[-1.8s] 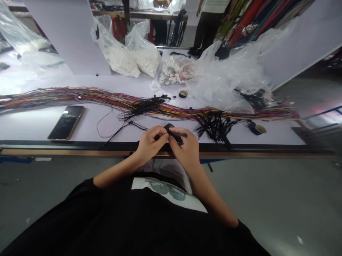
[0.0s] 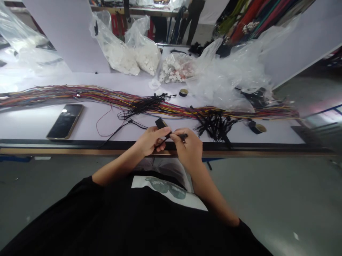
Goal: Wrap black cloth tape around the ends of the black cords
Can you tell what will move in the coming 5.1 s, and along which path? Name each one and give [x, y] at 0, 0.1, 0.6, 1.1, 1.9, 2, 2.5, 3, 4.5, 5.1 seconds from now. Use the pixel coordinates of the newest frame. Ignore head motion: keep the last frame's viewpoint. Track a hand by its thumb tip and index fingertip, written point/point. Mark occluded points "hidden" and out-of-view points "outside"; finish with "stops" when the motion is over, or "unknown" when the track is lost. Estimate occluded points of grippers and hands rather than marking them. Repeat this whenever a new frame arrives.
large black cloth tape roll: [162, 126] [162, 127] [166, 126] [160, 126] [161, 125] [160, 125] [171, 139] [166, 125] [161, 130] [166, 128]
black cord with connector: [169, 136] [171, 137] [171, 135] [175, 136] [179, 137] [179, 137] [182, 136] [184, 137] [186, 134] [190, 137]
left hand: [172, 126]/[166, 135] [168, 126]/[162, 134] [167, 135]/[166, 138] [169, 128]/[167, 135] [173, 132]/[167, 131] [174, 131]/[168, 137] [169, 139]/[166, 135] [168, 137]/[160, 124] [169, 140]/[168, 136] [167, 138]/[166, 140]
right hand: [171, 133]/[171, 136] [174, 131]/[175, 134] [174, 132]/[176, 136] [171, 133]/[171, 137] [172, 134]/[172, 136] [170, 134]/[172, 137] [175, 134]/[178, 137] [174, 134]/[173, 136] [175, 130]/[177, 136] [168, 134]/[170, 135]

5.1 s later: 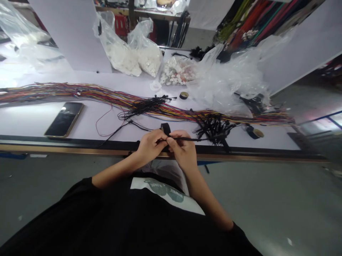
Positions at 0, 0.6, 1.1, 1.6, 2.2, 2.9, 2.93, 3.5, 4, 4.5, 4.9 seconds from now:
large black cloth tape roll: [166, 130] [160, 130] [174, 135] [168, 128] [174, 139] [169, 141] [169, 141] [174, 136] [186, 129] [185, 132] [185, 132]
black cord with connector: [190, 139] [189, 138] [195, 136] [192, 133] [179, 114] [167, 121] [166, 121] [168, 127] [171, 137] [174, 132] [177, 133]
left hand: [167, 139]/[165, 142] [168, 139]/[164, 133] [172, 143]/[168, 142] [169, 136]/[168, 135] [168, 136]/[164, 140] [161, 138]/[163, 142] [162, 139]/[163, 142] [164, 145]/[164, 147] [170, 159]/[164, 167] [166, 148]/[162, 152] [164, 146]/[160, 146]
right hand: [168, 136]/[169, 137] [175, 133]/[177, 138] [177, 134]/[181, 141] [175, 129]/[178, 140] [171, 140]/[167, 132] [166, 140]/[165, 136] [166, 140]/[165, 136] [169, 145]/[165, 137] [182, 130]/[179, 121] [168, 138]/[173, 145] [169, 135]/[175, 144]

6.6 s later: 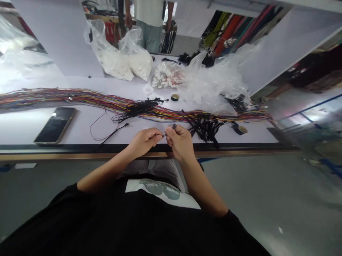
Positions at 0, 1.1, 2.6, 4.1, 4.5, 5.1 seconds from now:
large black cloth tape roll: [175, 129] [177, 131] [177, 137] [162, 146] [161, 127] [164, 151]
black cord with connector: [162, 135] [156, 130] [160, 130] [168, 135] [162, 134] [168, 136]
left hand: [161, 137]/[161, 140] [161, 128]/[157, 132] [163, 132]/[161, 125] [166, 138]/[163, 138] [162, 136]/[161, 137] [167, 168]/[168, 143]
right hand: [164, 126]/[168, 135] [183, 140]/[177, 131] [175, 134]/[172, 137] [172, 131]/[167, 131] [164, 134]/[164, 133] [169, 133]/[171, 135]

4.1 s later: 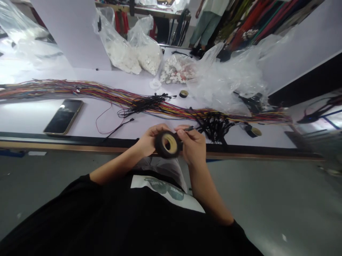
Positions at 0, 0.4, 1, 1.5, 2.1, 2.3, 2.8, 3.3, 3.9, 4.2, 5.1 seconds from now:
large black cloth tape roll: [168, 144] [167, 125] [170, 150] [168, 124] [170, 145] [165, 132] [163, 128] [164, 149] [161, 127] [163, 143] [167, 129]
black cord with connector: [176, 133] [170, 132] [176, 134] [172, 133] [175, 136] [170, 136] [176, 138] [178, 135] [177, 139] [181, 134] [178, 137]
left hand: [173, 136]/[169, 136] [168, 134]/[167, 135] [172, 167]/[175, 141] [169, 135]/[167, 130] [172, 158]/[170, 140] [168, 135]/[167, 137] [165, 125]/[167, 131] [169, 168]/[170, 141] [172, 133]/[167, 134] [172, 160]/[169, 139] [165, 137]/[166, 139]
right hand: [179, 129]/[175, 129] [171, 132]/[171, 131] [176, 131]/[178, 133] [175, 129]/[175, 131] [173, 133]/[174, 137] [171, 134]/[171, 137] [171, 134]/[173, 137] [173, 131]/[176, 136] [171, 134]/[170, 138] [174, 131]/[176, 136] [169, 135]/[172, 137]

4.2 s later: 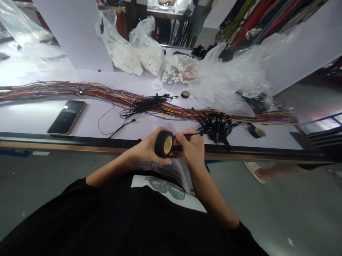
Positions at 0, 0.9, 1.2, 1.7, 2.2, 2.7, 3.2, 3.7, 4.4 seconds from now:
large black cloth tape roll: [164, 144] [169, 129] [166, 125] [170, 153] [170, 126] [163, 143] [173, 140] [168, 128] [164, 137]
black cord with connector: [183, 135] [180, 138] [184, 138] [184, 136] [184, 137] [189, 136] [194, 137] [190, 138] [196, 137]
left hand: [173, 162]/[171, 140] [167, 138]/[167, 140] [170, 133]/[165, 128] [165, 174]/[171, 145] [170, 136]/[167, 132] [171, 161]/[168, 132] [170, 143]/[168, 135] [169, 139]/[168, 140] [171, 152]/[173, 134]

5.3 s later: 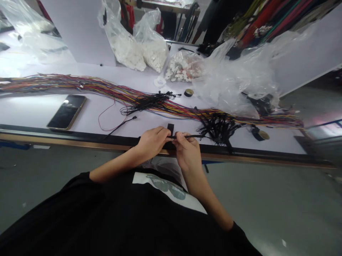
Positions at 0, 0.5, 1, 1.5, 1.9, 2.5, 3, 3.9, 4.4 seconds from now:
large black cloth tape roll: [170, 131] [176, 141] [176, 139] [175, 138] [173, 138] [171, 135] [173, 132] [178, 133] [188, 133]
black cord with connector: [192, 136] [187, 126] [184, 121] [181, 120] [179, 119] [171, 119] [172, 118] [177, 131] [182, 126]
left hand: [168, 137]/[168, 138] [170, 136]/[167, 139] [175, 133]/[166, 134] [169, 132]/[166, 135] [170, 136]/[165, 138] [161, 136]/[165, 131] [163, 137]/[158, 143] [168, 147]/[161, 151] [172, 138]/[168, 139]
right hand: [175, 131]/[179, 137] [169, 140]/[167, 131] [172, 137]/[167, 128] [171, 136]/[167, 128] [170, 136]/[167, 127] [164, 137]/[165, 137] [166, 136]/[167, 138] [175, 134]/[171, 132] [178, 127]/[176, 129]

